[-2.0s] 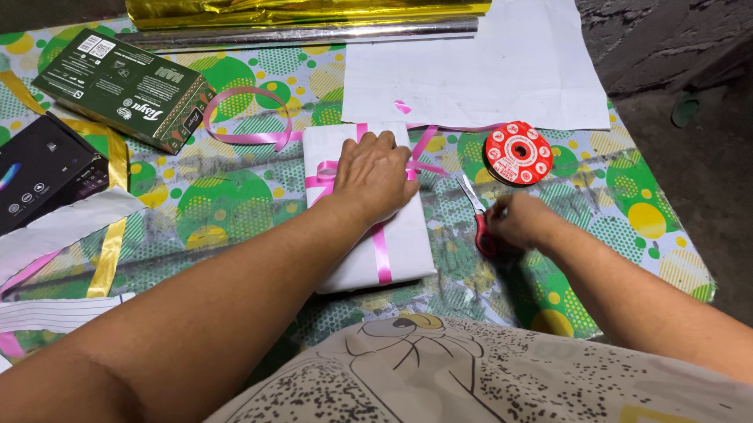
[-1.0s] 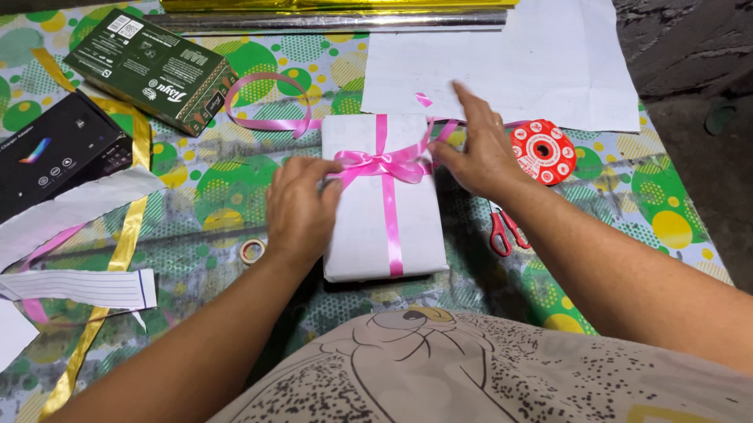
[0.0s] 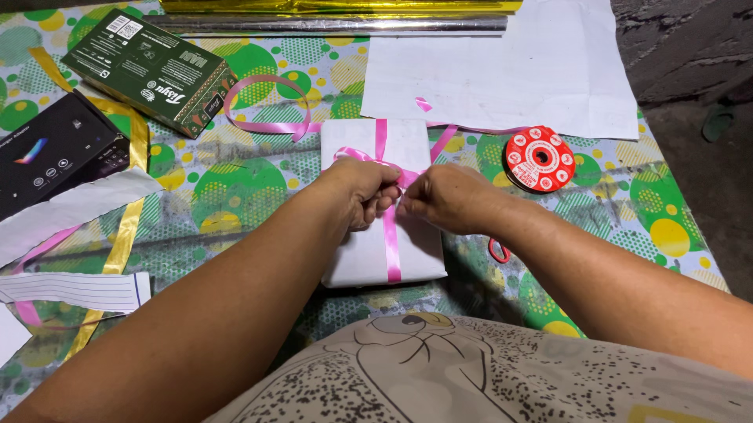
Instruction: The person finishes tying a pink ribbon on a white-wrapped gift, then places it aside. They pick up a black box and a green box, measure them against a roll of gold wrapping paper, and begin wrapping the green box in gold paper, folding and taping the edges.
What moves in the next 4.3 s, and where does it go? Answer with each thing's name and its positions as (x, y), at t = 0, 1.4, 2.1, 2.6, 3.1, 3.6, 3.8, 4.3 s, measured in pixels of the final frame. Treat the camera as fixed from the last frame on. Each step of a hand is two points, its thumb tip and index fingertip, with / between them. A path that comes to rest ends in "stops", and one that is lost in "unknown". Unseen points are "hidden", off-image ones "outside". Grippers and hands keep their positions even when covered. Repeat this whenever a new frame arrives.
left hand: (400, 170)/(395, 185) (340, 195)/(330, 186) (345, 173)/(361, 158) (380, 161)/(384, 148) (342, 153)/(341, 135) (291, 170)/(286, 167) (352, 152)/(353, 142) (397, 167)/(407, 182)
right hand: (408, 209)/(411, 209) (424, 181)/(422, 200) (499, 192)/(496, 152) (435, 172)/(440, 160) (477, 140)/(490, 105) (457, 193)/(466, 171) (442, 149)/(440, 127) (408, 197)/(408, 203)

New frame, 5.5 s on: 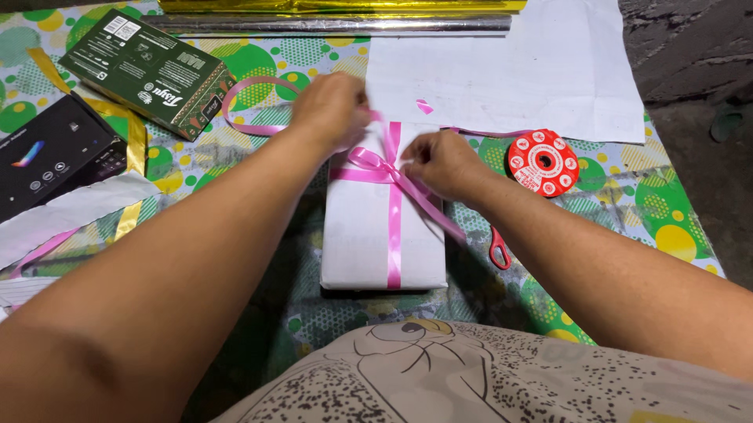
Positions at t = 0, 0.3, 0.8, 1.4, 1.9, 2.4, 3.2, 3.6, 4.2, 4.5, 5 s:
white-wrapped gift with pink ribbon bow: (386, 207) (384, 208) (382, 206) (382, 205) (388, 205) (388, 204) (462, 106) (459, 79) (466, 77) (483, 54) (448, 87)
left hand: (365, 118)/(363, 108) (411, 102)/(412, 67) (370, 167)/(364, 153) (364, 141)/(365, 129) (375, 153)/(375, 136) (346, 198)/(348, 199) (405, 119)/(375, 96) (423, 117)/(380, 121) (411, 106)/(399, 113) (396, 116)/(370, 117) (360, 106)/(357, 109)
right hand: (402, 172)/(405, 164) (411, 138)/(413, 145) (421, 174)/(428, 167) (451, 192)/(454, 173) (435, 215)/(440, 176) (446, 207)/(434, 223) (480, 142)/(463, 150) (480, 114)/(462, 126) (487, 113)/(471, 127) (494, 72)/(470, 99) (486, 103)/(473, 120)

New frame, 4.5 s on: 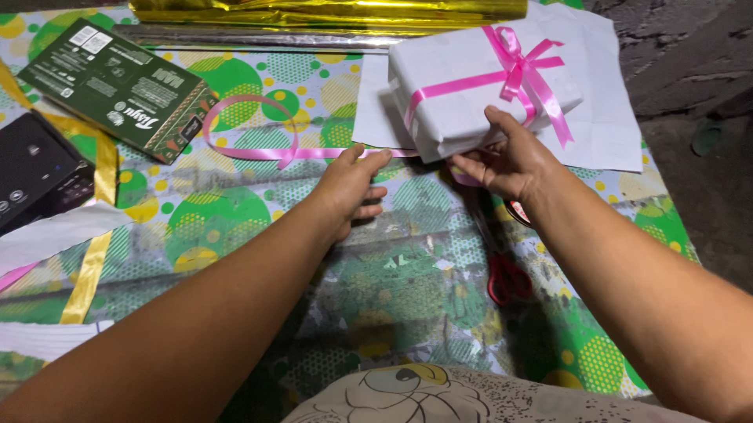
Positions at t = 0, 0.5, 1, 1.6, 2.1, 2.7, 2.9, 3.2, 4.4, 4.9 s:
white-wrapped gift with pink ribbon bow: (480, 89) (443, 122) (466, 147) stops
black charger box: (38, 168) (38, 168) (38, 168) (38, 168) (21, 195) (69, 176) (57, 175) (18, 160) (323, 245) (327, 250)
left hand: (388, 153)/(361, 148) (350, 140)/(347, 140) (391, 223)/(386, 195) (264, 243)/(250, 217) (98, 183)/(62, 149) (97, 207)/(44, 129) (94, 199)/(41, 130) (40, 166)/outside (291, 316)/(371, 232) (301, 236)/(275, 182)
right hand: (491, 106)/(465, 132) (483, 141)/(468, 154) (539, 160)/(539, 132) (397, 195)/(393, 137) (350, 265)/(356, 213) (338, 296)/(349, 246) (344, 300)/(355, 239) (343, 302)/(353, 241) (383, 233)/(385, 235) (386, 261)/(391, 238)

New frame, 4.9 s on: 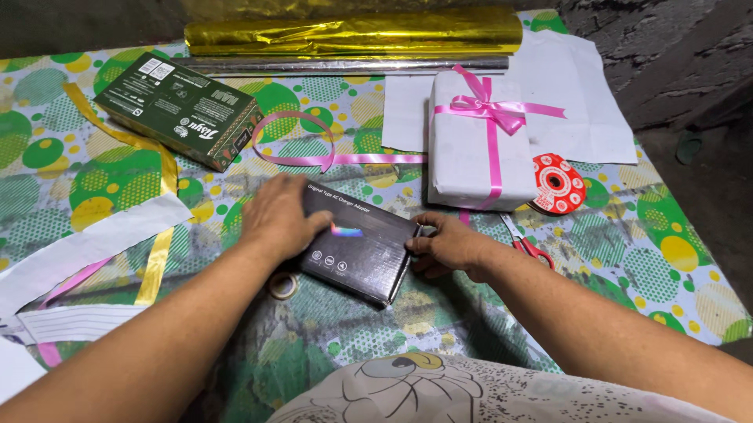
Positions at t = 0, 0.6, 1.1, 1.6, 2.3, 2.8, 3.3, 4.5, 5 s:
black charger box: (349, 241) (354, 235) (355, 229) (356, 224) (359, 208) (355, 210) (314, 211) (255, 186) (255, 186)
green Tisyu box: (179, 109) (179, 109) (179, 109) (179, 109) (179, 109) (179, 109) (179, 109) (181, 80) (180, 79)
left hand: (331, 222)/(304, 176) (310, 218)/(292, 184) (303, 215)/(285, 188) (305, 208)/(290, 187) (302, 191)/(292, 171) (294, 183)/(287, 168) (254, 181)/(248, 169) (206, 107)/(182, 113) (183, 111)/(179, 122)
right hand: (408, 244)/(410, 226) (408, 239)/(415, 233) (412, 237)/(419, 232) (412, 236)/(415, 231) (417, 226)/(421, 218) (415, 226)/(417, 223) (379, 233)/(380, 227) (344, 159)/(340, 147) (239, 105)/(256, 89)

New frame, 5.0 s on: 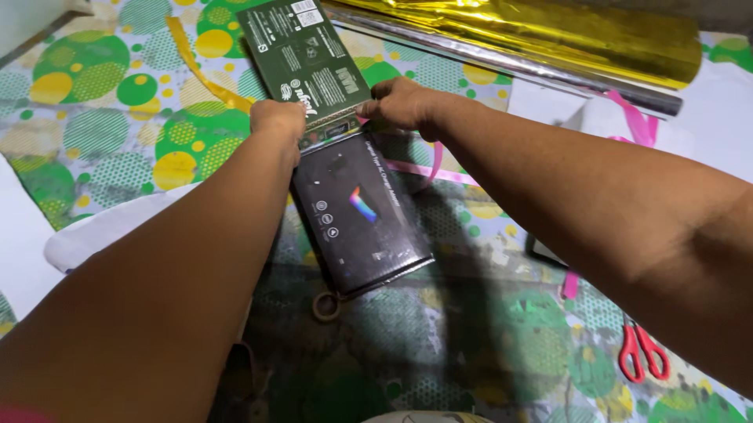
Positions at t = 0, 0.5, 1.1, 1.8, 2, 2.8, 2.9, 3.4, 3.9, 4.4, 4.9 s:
white-wrapped gift with pink ribbon bow: (612, 132) (612, 132) (612, 132) (612, 132) (612, 132) (732, 217) (729, 213) (734, 203) (730, 217) (729, 229) (714, 226)
black charger box: (359, 213) (359, 213) (363, 196) (373, 135) stops
green Tisyu box: (304, 65) (371, 58) (581, 225) (560, 270) (524, 293) (551, 284) stops
left hand: (298, 100)/(290, 108) (331, 113)/(311, 82) (379, 267)/(406, 225) (498, 271)/(465, 221) (457, 285)/(435, 242) (559, 217)/(541, 191) (567, 222)/(540, 199) (588, 216)/(559, 191) (588, 175)/(581, 163) (616, 180)/(624, 166) (613, 166)/(606, 144)
right hand: (356, 107)/(373, 89) (407, 74)/(422, 79) (612, 266)/(581, 247) (576, 297)/(562, 278) (627, 280)/(609, 264) (647, 249)/(638, 254) (644, 246)/(631, 255) (658, 237)/(649, 242) (672, 257)/(662, 242) (656, 269)/(650, 251) (650, 270)/(652, 253)

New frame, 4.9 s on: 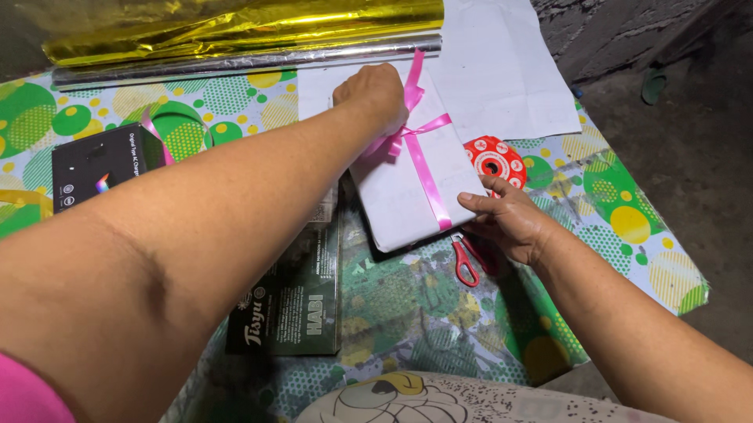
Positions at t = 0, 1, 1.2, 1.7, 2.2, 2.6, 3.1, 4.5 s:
white-wrapped gift with pink ribbon bow: (414, 162) (413, 165) (411, 167) (404, 174) (439, 129) (445, 101) (451, 90) (435, 90)
gold wrapping paper roll: (245, 24) (245, 24) (245, 24) (245, 24) (245, 24) (245, 24) (245, 24) (232, 33)
left hand: (397, 119)/(386, 100) (395, 124)/(413, 121) (403, 131)/(411, 126) (409, 133)/(410, 130) (400, 137)/(356, 104) (373, 126)/(368, 116) (351, 178)/(341, 136) (225, 60)/(214, 22)
right hand: (462, 198)/(471, 178) (459, 197)/(461, 190) (456, 199)/(457, 190) (454, 204)/(455, 185) (476, 191)/(464, 185) (447, 161)/(439, 165) (456, 137)/(450, 143) (337, 208)/(352, 169)

